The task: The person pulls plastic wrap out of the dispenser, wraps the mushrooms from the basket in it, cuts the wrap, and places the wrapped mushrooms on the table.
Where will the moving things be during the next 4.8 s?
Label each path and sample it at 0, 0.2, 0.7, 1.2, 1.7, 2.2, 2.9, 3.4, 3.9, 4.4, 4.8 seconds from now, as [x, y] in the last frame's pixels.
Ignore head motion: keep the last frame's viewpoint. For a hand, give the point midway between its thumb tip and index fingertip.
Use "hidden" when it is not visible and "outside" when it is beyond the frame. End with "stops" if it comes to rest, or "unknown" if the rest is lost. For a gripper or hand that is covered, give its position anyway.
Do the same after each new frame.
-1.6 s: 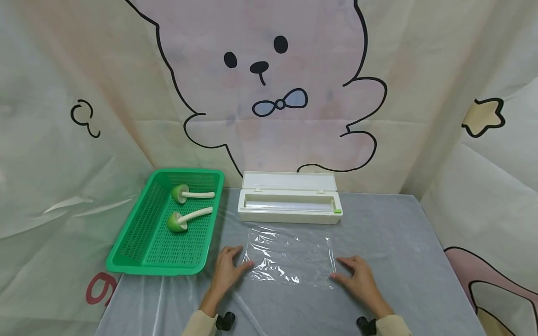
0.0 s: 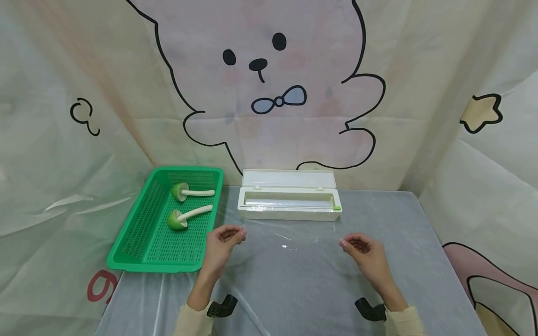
clear plastic wrap sheet: [291, 236] [293, 218] [295, 193] [296, 188] [292, 199] [292, 223] [290, 253] stops
left hand: [247, 231] [245, 211] [244, 179] [244, 172] [242, 193] [249, 230] [252, 268] [252, 265] [256, 257] [260, 255] [260, 254]
right hand: [346, 242] [351, 220] [355, 183] [359, 176] [353, 200] [342, 238] [337, 276] [337, 277] [335, 265] [326, 259] [327, 258]

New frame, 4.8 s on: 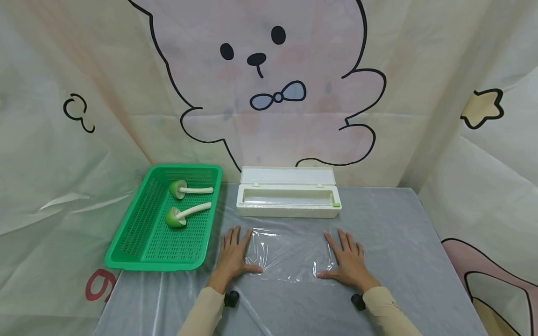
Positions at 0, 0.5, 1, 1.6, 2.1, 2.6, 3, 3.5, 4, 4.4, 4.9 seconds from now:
green-capped mushroom with white stem: [182, 216] [182, 216] [182, 216] [182, 216] [182, 216] [182, 216] [182, 216] [182, 216] [184, 214] [184, 213] [179, 204]
left hand: [259, 251] [259, 251] [257, 250] [255, 243] [256, 239] [223, 210] [181, 195] [171, 204] [175, 214] [175, 214] [171, 205]

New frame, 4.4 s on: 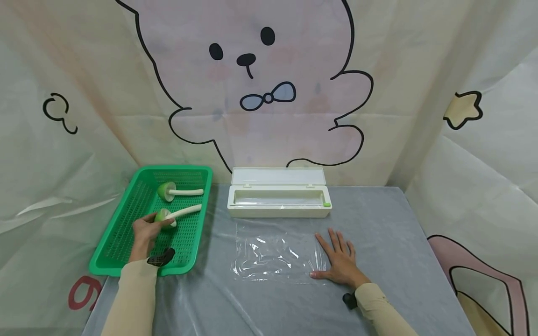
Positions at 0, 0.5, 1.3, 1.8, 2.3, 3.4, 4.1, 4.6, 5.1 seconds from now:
green-capped mushroom with white stem: [173, 216] [168, 206] [216, 206] [259, 225] [279, 241] [279, 244] stops
left hand: [164, 217] [159, 207] [208, 206] [253, 224] [277, 241] [277, 244] [262, 249] [248, 276] [245, 268]
right hand: [318, 256] [318, 256] [318, 256] [318, 256] [318, 256] [327, 246] [326, 265] [327, 277] [327, 269]

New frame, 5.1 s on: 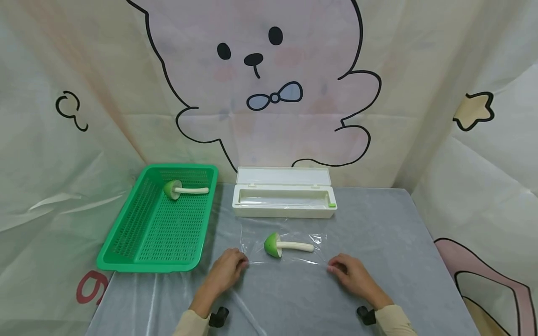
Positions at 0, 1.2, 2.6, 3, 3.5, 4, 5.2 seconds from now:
clear plastic wrap sheet: [286, 249] [288, 230] [287, 229] [287, 227] [288, 225] [287, 220] [289, 198]
green-capped mushroom with white stem: [282, 245] [284, 234] [284, 235] [282, 234] [283, 233] [284, 222] [285, 201]
left hand: [249, 267] [252, 223] [254, 226] [257, 228] [259, 228] [256, 219] [258, 197]
right hand: [332, 270] [330, 230] [324, 233] [323, 233] [320, 237] [323, 224] [326, 196]

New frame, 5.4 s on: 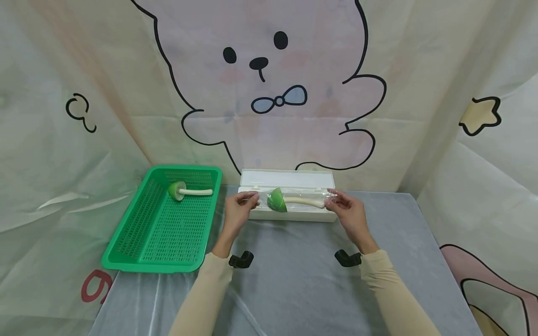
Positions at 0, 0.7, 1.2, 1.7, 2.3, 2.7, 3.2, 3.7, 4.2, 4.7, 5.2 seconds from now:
clear plastic wrap sheet: [293, 198] [295, 194] [299, 191] [297, 192] [297, 196] [295, 210] [293, 233] [290, 242] stops
green-capped mushroom with white stem: [288, 200] [290, 196] [294, 194] [293, 194] [292, 199] [290, 213] [289, 241] [288, 261] [287, 263] [287, 259] [290, 252]
left hand: [262, 196] [262, 190] [262, 188] [260, 188] [259, 192] [261, 204] [259, 233] [265, 259] [263, 262] [264, 259] [266, 242]
right hand: [331, 196] [335, 191] [342, 192] [341, 192] [342, 197] [339, 209] [331, 240] [328, 261] [324, 263] [319, 264] [320, 258]

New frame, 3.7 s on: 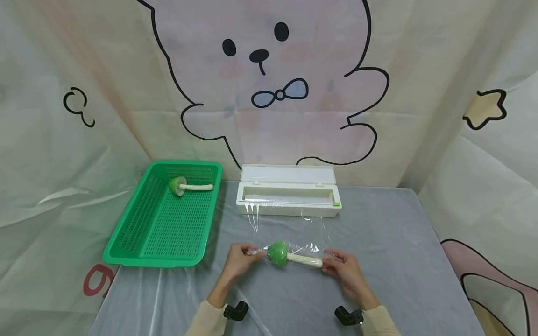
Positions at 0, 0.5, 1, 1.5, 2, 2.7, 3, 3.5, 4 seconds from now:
clear plastic wrap sheet: [291, 238] [290, 240] [289, 238] [292, 236] [295, 237] [294, 232] [293, 230] [290, 223] [291, 223]
green-capped mushroom with white stem: [289, 257] [288, 258] [288, 255] [291, 247] [291, 248] [289, 242] [289, 236] [286, 224] [286, 220]
left hand: [265, 255] [264, 257] [264, 255] [267, 237] [279, 232] [283, 237] [284, 232] [282, 224] [282, 221]
right hand: [329, 256] [325, 258] [320, 259] [321, 254] [320, 255] [318, 243] [316, 238] [317, 226] [312, 224]

